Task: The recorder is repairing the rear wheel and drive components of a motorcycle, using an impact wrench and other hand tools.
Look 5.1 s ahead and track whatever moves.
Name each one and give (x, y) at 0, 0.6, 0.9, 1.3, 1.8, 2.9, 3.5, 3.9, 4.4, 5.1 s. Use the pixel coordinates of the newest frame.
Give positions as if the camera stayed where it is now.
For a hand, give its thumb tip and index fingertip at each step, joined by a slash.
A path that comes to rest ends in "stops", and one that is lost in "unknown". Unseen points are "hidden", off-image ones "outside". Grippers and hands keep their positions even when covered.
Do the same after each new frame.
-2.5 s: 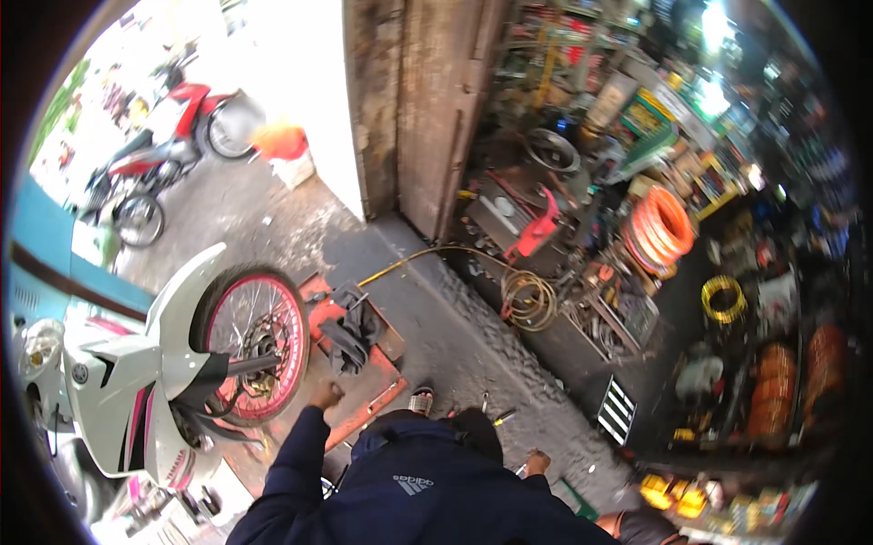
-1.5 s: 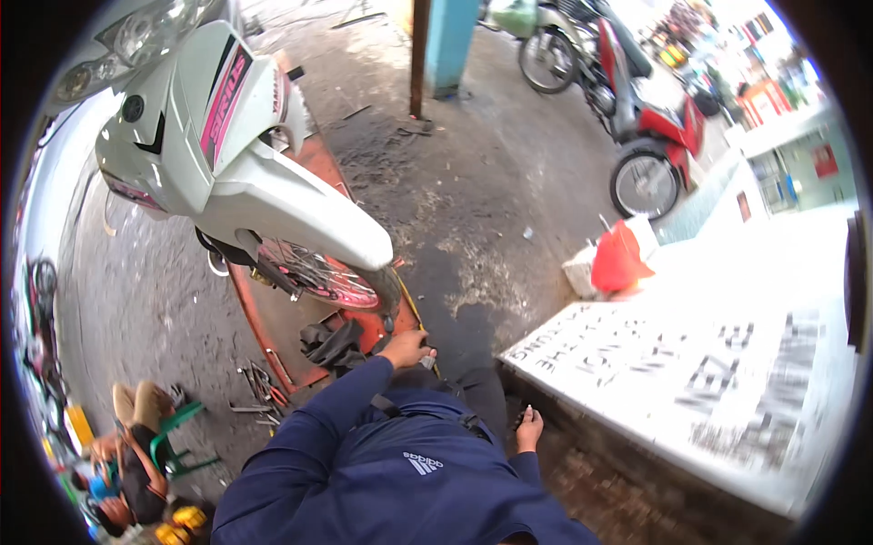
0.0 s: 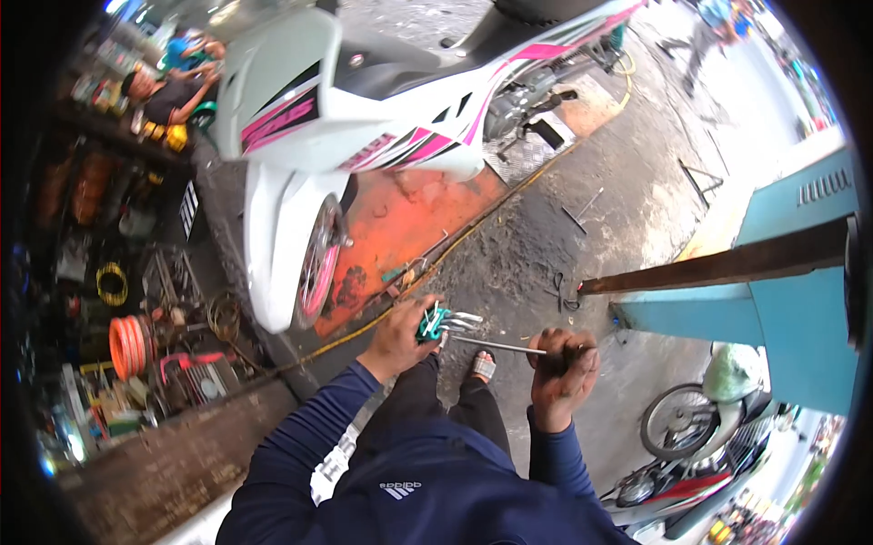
hex key set in green holder: (439, 323) (429, 423) (388, 422) (389, 403) (423, 379) (203, 237) (249, 334) (242, 371) (267, 373) (287, 350)
long silver hex key: (499, 346) (457, 447) hidden hidden hidden hidden hidden hidden hidden hidden
long silver hex key: (434, 245) (434, 245) (434, 245) (434, 245) (429, 252) (467, 265) (300, 314) (258, 321) (277, 368) (256, 305)
left hand: (437, 333)/(436, 299) (440, 423)/(431, 392) (404, 426)/(392, 404) (403, 409)/(387, 392) (440, 383)/(429, 378) (215, 241)/(170, 227) (291, 342)/(248, 281) (290, 376)/(242, 309) (302, 380)/(267, 323) (320, 356)/(276, 315)
right hand: (598, 350)/(570, 358) (513, 470)/(497, 431) (395, 466)/(381, 400) (446, 297)/(447, 288) (439, 240)/(438, 240) (464, 269)/(466, 265) (355, 300)/(345, 287) (299, 325)/(299, 316) (314, 370)/(300, 357) (314, 320)/(297, 296)

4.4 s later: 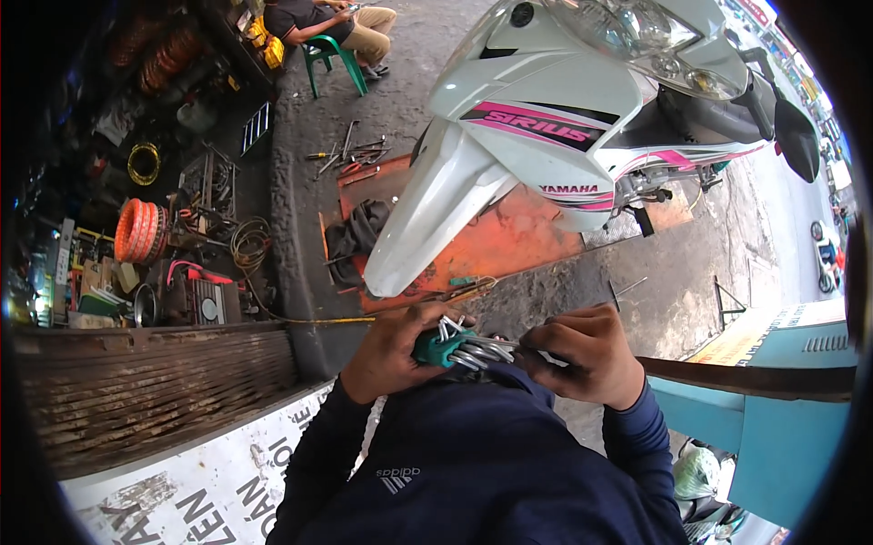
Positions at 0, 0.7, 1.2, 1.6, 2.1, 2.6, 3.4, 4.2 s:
hex key set in green holder: (443, 347) (494, 332) (498, 345) (491, 356) (520, 328) (545, 320) (486, 265) (466, 259)
long silver hex key: (525, 352) (542, 289) (534, 337) (517, 344) hidden hidden hidden hidden
left hand: (454, 362)/(459, 298) (489, 345)/(468, 293) (485, 356)/(493, 302) (482, 374)/(498, 315) (515, 353)/(509, 297) (537, 348)/(530, 311) (484, 265)/(482, 252) (353, 258)/(348, 261)
right hand: (532, 361)/(540, 347) (561, 319)/(571, 297) (563, 349)/(560, 339) (530, 371)/(514, 350) (533, 315)/(526, 302) (537, 318)/(533, 312) (609, 403)/(616, 406) (522, 396)/(529, 398)

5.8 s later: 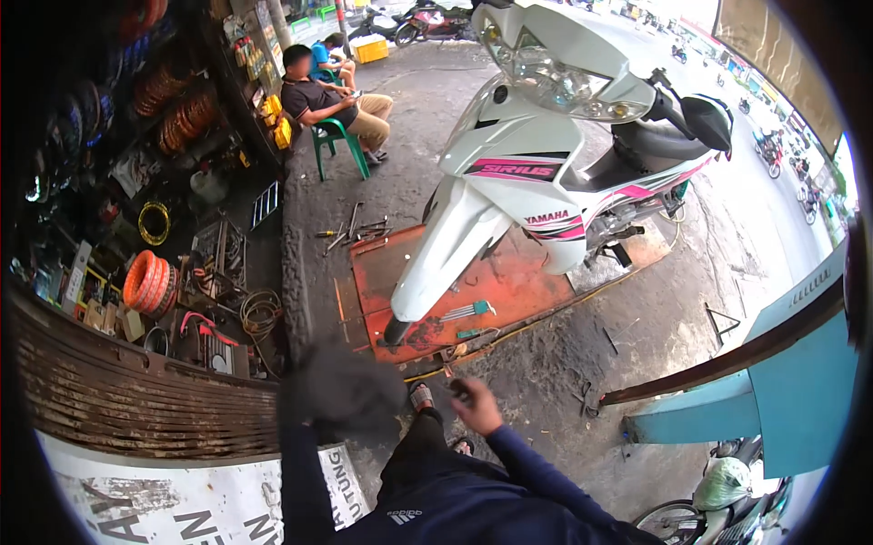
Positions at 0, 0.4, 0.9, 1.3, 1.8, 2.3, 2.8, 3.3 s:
dark grey rag: (346, 391) (421, 408) (422, 361) (418, 382) (456, 370) (506, 365) (537, 372) (536, 367)
left hand: (311, 379)/(303, 365) (410, 402)/(413, 389) (433, 375)/(436, 369) (443, 396)/(448, 391) (489, 395)/(490, 382) (521, 360)/(527, 339) (549, 380)/(568, 358) (555, 371)/(568, 360)
right hand: (453, 404)/(457, 387) (464, 387)/(470, 377) (526, 347)/(528, 355) (453, 403)/(448, 352) (483, 371)/(482, 362) (490, 383)/(518, 359) (565, 403)/(594, 387) (549, 398)/(569, 372)

